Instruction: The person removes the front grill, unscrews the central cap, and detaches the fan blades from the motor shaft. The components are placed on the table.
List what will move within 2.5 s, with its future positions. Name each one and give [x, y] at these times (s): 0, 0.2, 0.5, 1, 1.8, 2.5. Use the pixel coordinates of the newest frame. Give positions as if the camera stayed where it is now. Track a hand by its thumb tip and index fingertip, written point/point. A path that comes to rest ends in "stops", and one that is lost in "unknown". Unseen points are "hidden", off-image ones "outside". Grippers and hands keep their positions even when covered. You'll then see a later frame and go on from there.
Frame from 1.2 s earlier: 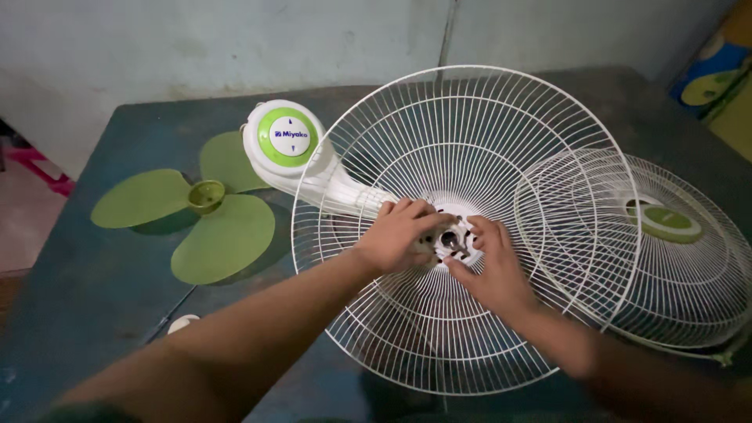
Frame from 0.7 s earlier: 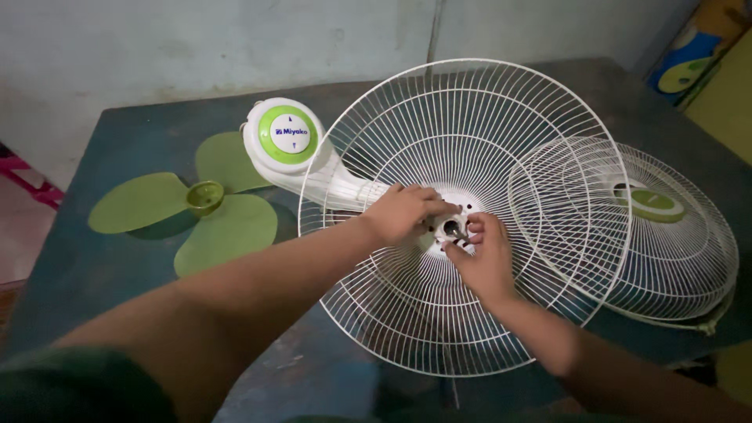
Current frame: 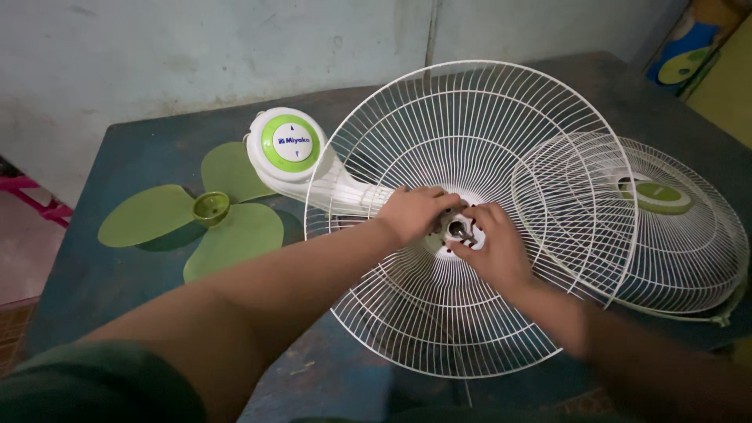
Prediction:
white plastic grille lock nut: [458, 230] [458, 230] [457, 228] [448, 218] [447, 222] [453, 220]
left hand: [439, 225]/[457, 207] [441, 223]/[458, 202] [432, 236]/[450, 203] [419, 233]/[441, 203] [411, 235]/[424, 222] [454, 236]/[428, 199]
right hand: [450, 246]/[465, 214] [452, 246]/[463, 215] [455, 243]/[455, 209] [433, 222]/[466, 206] [450, 236]/[442, 206] [453, 241]/[457, 200]

